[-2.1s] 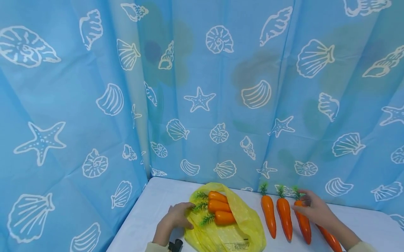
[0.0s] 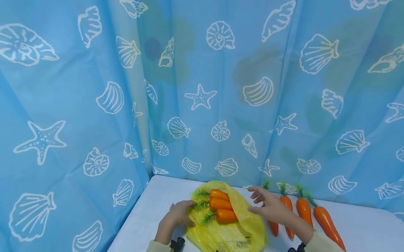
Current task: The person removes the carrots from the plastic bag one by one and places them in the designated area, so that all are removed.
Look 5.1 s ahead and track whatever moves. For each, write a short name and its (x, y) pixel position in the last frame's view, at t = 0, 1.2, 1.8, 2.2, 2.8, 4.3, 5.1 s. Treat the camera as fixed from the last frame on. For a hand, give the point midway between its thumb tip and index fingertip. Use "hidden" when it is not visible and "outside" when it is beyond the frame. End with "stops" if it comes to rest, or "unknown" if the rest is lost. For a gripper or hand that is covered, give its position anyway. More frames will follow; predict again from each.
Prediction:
orange toy carrot with green top: (228, 216) (228, 216) (228, 216) (228, 216) (228, 218) (226, 219) (223, 225)
right hand: (248, 196) (233, 195) (226, 196) (223, 197) (225, 201) (227, 210) (223, 222)

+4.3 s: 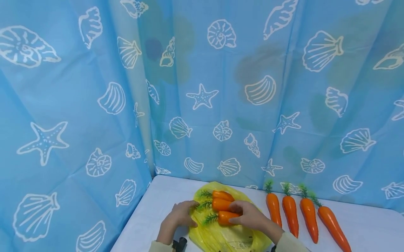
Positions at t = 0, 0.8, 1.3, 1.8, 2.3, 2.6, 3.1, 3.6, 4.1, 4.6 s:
orange toy carrot with green top: (229, 219) (226, 225) (225, 216) (225, 207) (229, 203) (232, 201) (245, 200) (261, 205) (275, 211) (280, 216)
right hand: (229, 210) (225, 222) (222, 211) (221, 198) (225, 197) (229, 194) (240, 193) (254, 197) (270, 202) (279, 212)

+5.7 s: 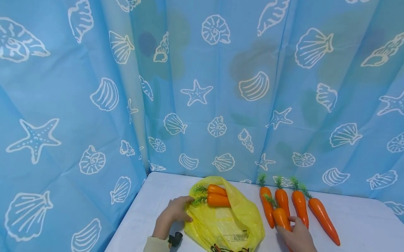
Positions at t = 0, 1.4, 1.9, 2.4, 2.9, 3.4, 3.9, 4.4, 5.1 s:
orange toy carrot with green top: (283, 224) (275, 223) stops
right hand: (283, 222) (277, 207) (268, 203) (261, 202) (251, 198) (236, 195) (220, 195) (214, 194) (217, 196)

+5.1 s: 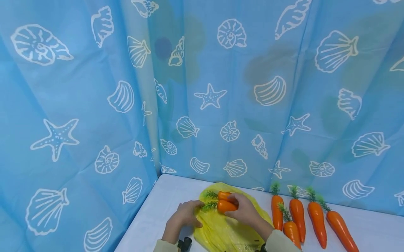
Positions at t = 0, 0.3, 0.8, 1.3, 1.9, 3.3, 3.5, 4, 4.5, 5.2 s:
orange toy carrot with green top: (229, 207) (229, 209) (228, 210) (228, 212) (228, 215) (249, 217) (255, 218) (278, 219) (299, 222) (317, 231)
right hand: (228, 203) (227, 205) (227, 207) (226, 210) (226, 211) (240, 210) (246, 211) (270, 213) (292, 216) (313, 228)

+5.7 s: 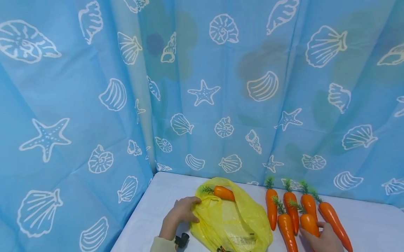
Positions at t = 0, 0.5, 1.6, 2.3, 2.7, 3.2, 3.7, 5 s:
right hand: (308, 228) (308, 231) (297, 193) (273, 184) (261, 180) (244, 181) (228, 185) (223, 192)

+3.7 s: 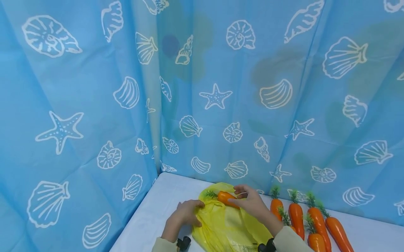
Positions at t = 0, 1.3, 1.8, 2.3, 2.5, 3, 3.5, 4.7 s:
orange toy carrot with green top: (229, 200) (227, 201) (226, 205) (224, 202) (218, 206) (228, 207) (238, 212) (285, 218)
right hand: (233, 191) (228, 198) (226, 202) (222, 200) (218, 202) (227, 202) (236, 205) (283, 210)

